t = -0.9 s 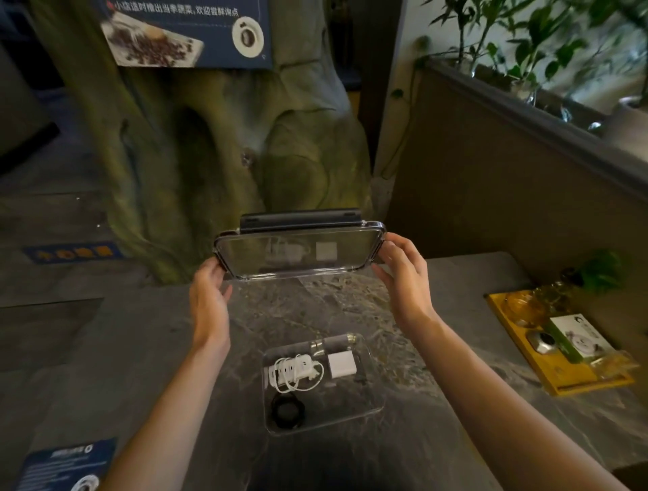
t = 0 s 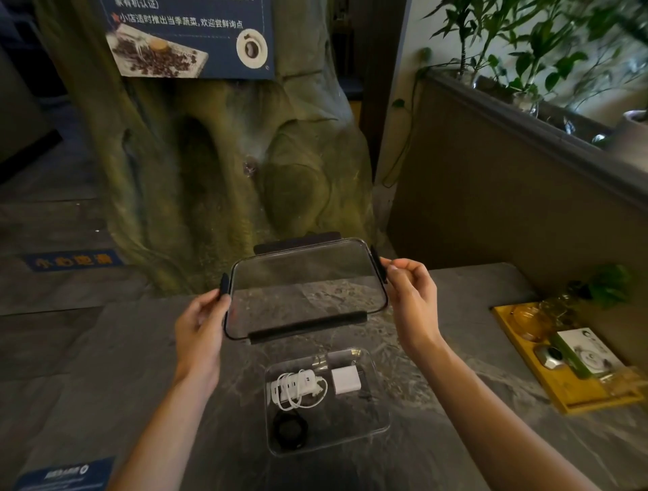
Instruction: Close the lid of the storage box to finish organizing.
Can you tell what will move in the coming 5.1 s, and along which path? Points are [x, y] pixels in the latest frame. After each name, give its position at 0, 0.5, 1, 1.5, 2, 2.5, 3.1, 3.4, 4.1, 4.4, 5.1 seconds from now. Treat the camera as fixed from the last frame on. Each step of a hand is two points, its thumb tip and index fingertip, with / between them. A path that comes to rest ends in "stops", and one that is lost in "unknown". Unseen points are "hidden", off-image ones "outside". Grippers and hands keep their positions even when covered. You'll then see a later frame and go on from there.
clear box lid with black latches: [305, 288] [311, 338] [316, 365] [325, 387] [324, 394] [325, 396] [323, 387] stops
left hand: [229, 300]/[226, 289] [249, 351]/[237, 328] [259, 374]/[244, 357] [269, 399]/[258, 381] [268, 407]/[261, 387] [269, 409]/[263, 387] [308, 407]/[284, 359] [316, 421]/[289, 366] [318, 426]/[300, 371] stops
right hand: [390, 269]/[389, 266] [371, 333]/[369, 315] [372, 359]/[367, 346] [384, 379]/[378, 369] [383, 381]/[379, 371] [384, 385]/[381, 380] [355, 398]/[368, 352] [341, 414]/[361, 354] [339, 421]/[363, 354] [345, 420]/[362, 353] [346, 418]/[364, 353]

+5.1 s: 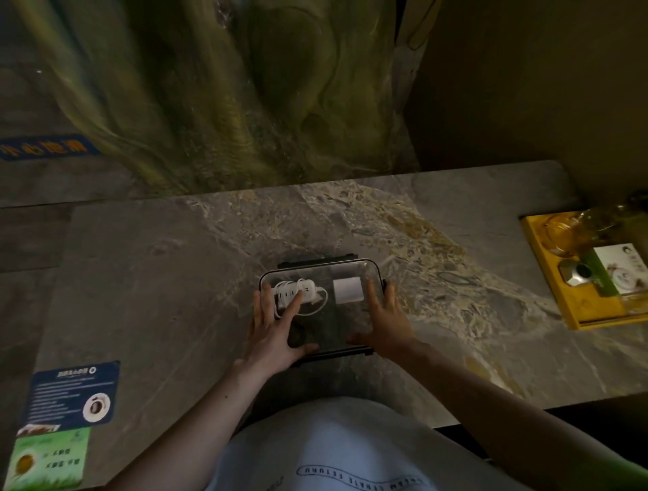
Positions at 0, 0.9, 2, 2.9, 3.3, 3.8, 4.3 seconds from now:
left hand: [316, 345]/[298, 289] [305, 347]/[297, 290] [301, 374]/[293, 294] [317, 360]/[297, 291] [316, 358]/[310, 276] [316, 356]/[318, 270] [315, 355]/[319, 268]
right hand: [347, 338]/[371, 273] [347, 339]/[370, 275] [358, 361]/[371, 281] [353, 348]/[368, 280] [348, 336]/[349, 266] [349, 342]/[338, 259] [349, 340]/[335, 257]

